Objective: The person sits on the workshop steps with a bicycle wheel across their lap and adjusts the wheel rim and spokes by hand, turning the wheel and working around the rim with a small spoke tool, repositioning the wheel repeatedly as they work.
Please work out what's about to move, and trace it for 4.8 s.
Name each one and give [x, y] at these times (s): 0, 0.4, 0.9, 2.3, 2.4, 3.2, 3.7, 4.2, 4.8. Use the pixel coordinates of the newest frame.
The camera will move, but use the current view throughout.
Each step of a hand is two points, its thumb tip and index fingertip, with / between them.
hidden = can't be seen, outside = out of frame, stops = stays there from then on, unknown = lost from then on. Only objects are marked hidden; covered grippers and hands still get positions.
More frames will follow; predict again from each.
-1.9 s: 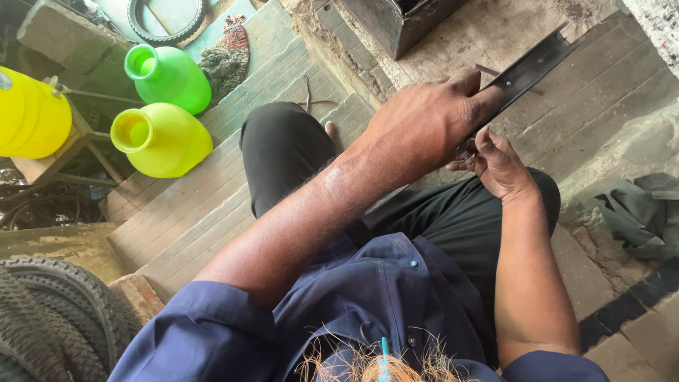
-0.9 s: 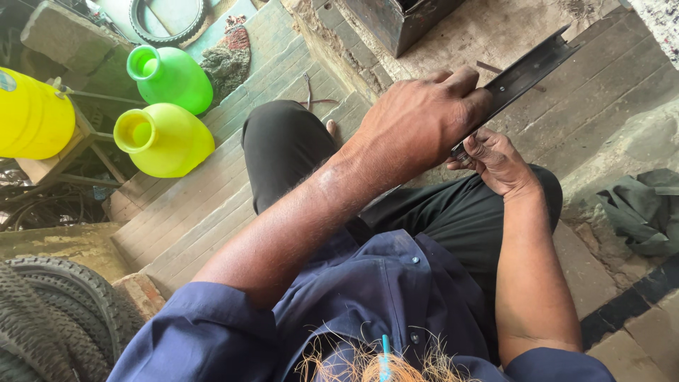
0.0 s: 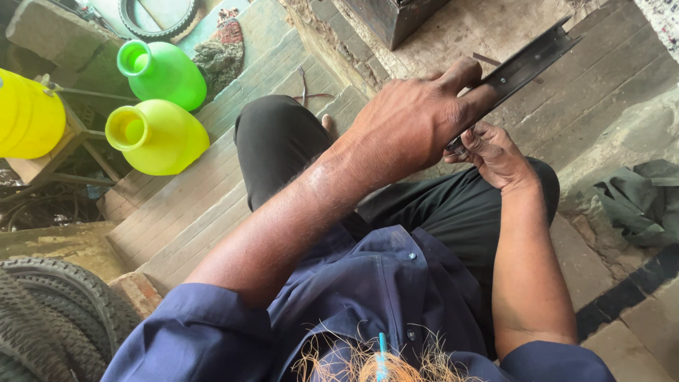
black spoked bicycle wheel: [477, 115] [473, 116] [473, 116] [473, 117] [472, 117] [446, 134] [447, 134] [445, 133] [454, 126]
left hand: [463, 126]/[479, 96] [464, 118]/[476, 96] [462, 117]/[471, 100] [463, 118]/[477, 97] [463, 119]/[474, 98] [464, 121]/[470, 109] [464, 119]/[471, 108] [466, 116]/[475, 105] [459, 115]/[471, 89]
right hand: [467, 135]/[456, 137] [467, 135]/[455, 137] [466, 135]/[455, 136] [468, 134]/[456, 138] [468, 136]/[456, 136] [457, 140]/[440, 136] [455, 139]/[439, 135] [456, 139]/[440, 134] [466, 136]/[448, 128]

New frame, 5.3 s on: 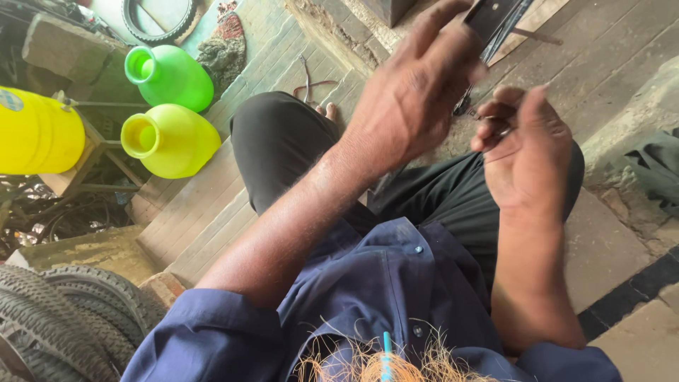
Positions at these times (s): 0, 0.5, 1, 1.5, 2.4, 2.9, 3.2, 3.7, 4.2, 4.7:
black spoked bicycle wheel: [467, 74] [467, 78] [457, 93] [482, 81] [488, 76] [482, 81] [481, 83] [453, 103] [459, 106] [460, 105]
left hand: [469, 76]/[470, 55] [462, 89]/[495, 30] [465, 72]/[478, 47] [454, 76]/[464, 59] [460, 101]/[469, 80] [449, 99]/[468, 79] [445, 102]/[463, 79] [431, 105]/[465, 87] [438, 106]/[451, 99] [423, 111]/[450, 100]
right hand: [543, 98]/[507, 98] [582, 78]/[547, 87] [529, 100]/[526, 95] [505, 103]/[512, 97] [483, 99]/[482, 98] [485, 98]/[483, 99] [484, 101]/[482, 99] [479, 108]/[475, 104] stops

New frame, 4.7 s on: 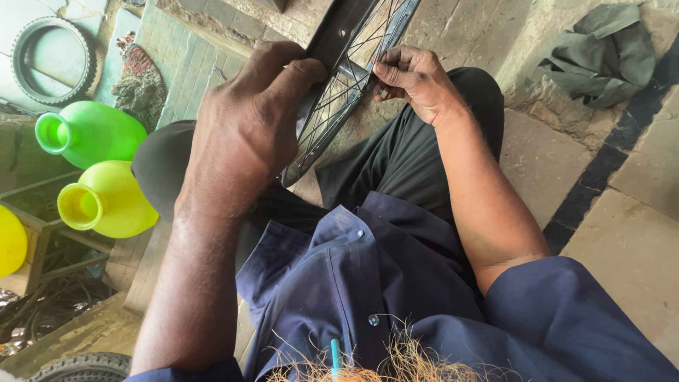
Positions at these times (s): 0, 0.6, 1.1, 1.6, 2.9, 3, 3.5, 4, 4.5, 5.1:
black spoked bicycle wheel: [352, 72] [349, 72] [349, 72] [349, 72] [343, 59] [344, 53] [340, 49] [340, 57] [357, 59] [348, 73]
left hand: [297, 96]/[316, 77] [320, 81]/[314, 65] [317, 83]/[316, 64] [310, 86]/[311, 74] [344, 18]/[339, 0] [318, 10]/[318, 18] [271, 19]/[283, 10] [274, 100]/[286, 58] [314, 99]/[324, 83] [305, 38]/[311, 29]

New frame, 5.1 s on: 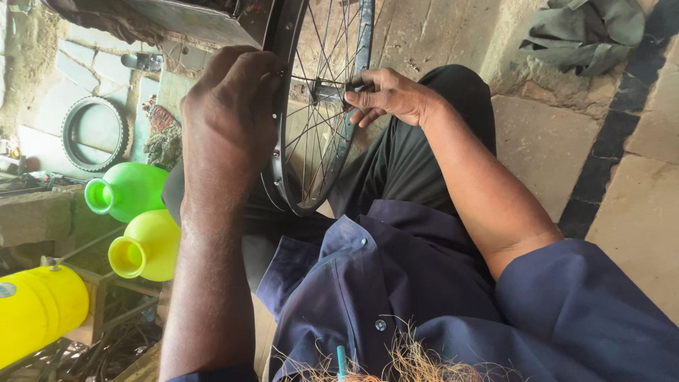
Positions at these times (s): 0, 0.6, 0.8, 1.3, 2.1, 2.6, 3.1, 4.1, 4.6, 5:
black spoked bicycle wheel: [327, 93] [325, 91] [324, 91] [324, 91] [323, 92] [334, 83] [325, 79] [331, 80] [316, 78] [343, 53]
left hand: [269, 73]/[272, 64] [280, 67]/[275, 62] [280, 73]/[281, 64] [276, 72]/[279, 63] [277, 66]/[270, 59] [337, 97]/[335, 52] [289, 89]/[291, 59] [281, 119]/[285, 103] [296, 83]/[290, 50] [342, 106]/[333, 45]
right hand: [349, 97]/[344, 96] [350, 97]/[344, 93] [350, 98]/[344, 94] [351, 97]/[346, 96] [352, 97]/[347, 96] [392, 46]/[363, 72] outside/[415, 4] [381, 57]/[369, 61] [360, 54]/[349, 52] [355, 82]/[343, 72]

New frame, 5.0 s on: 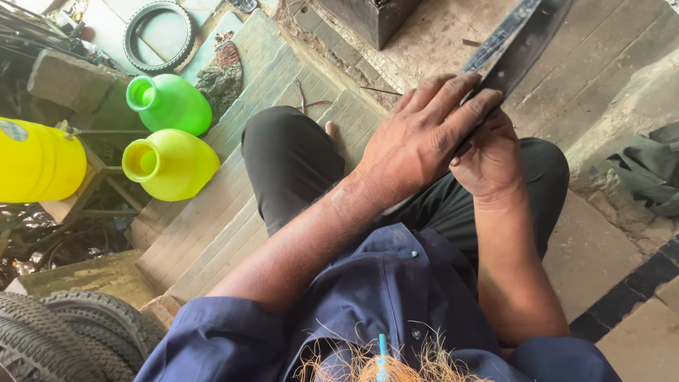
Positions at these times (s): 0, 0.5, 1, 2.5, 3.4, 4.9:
black spoked bicycle wheel: [483, 95] [488, 96] [490, 103] [478, 109] [484, 109] hidden
left hand: [461, 138]/[494, 87] [467, 146]/[500, 98] [485, 131]/[519, 85] [462, 118]/[496, 77] [484, 111]/[509, 74] [515, 84]/[514, 78]
right hand: [470, 123]/[463, 110] [469, 124]/[464, 108] [483, 133]/[468, 90] [479, 121]/[466, 85] [504, 105]/[477, 86] [517, 89]/[495, 80]

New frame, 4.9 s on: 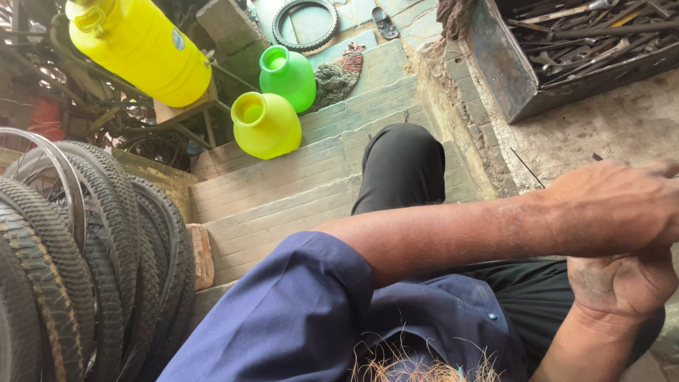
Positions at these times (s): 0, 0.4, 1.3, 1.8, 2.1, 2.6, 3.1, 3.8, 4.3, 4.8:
black spoked bicycle wheel: hidden hidden [648, 217] [618, 224] [611, 227] [636, 231] [636, 239] [621, 229] [625, 226] [632, 227]
left hand: [663, 224]/[661, 219] [665, 229]/[658, 223] [634, 249]/[662, 228] [641, 245]/[678, 218] [627, 232]/[669, 211] [616, 220]/[654, 209] [591, 225]/[618, 218] [597, 237]/[632, 218] [617, 239]/[631, 225] [617, 249]/[638, 226]
right hand: [661, 230]/[640, 211] [666, 230]/[640, 213] [669, 237]/[642, 200] [666, 234]/[640, 217] [666, 231]/[636, 212] outside/[658, 234] [608, 249]/[611, 245] outside/[668, 241] [635, 245]/[617, 229] [640, 252]/[618, 217]

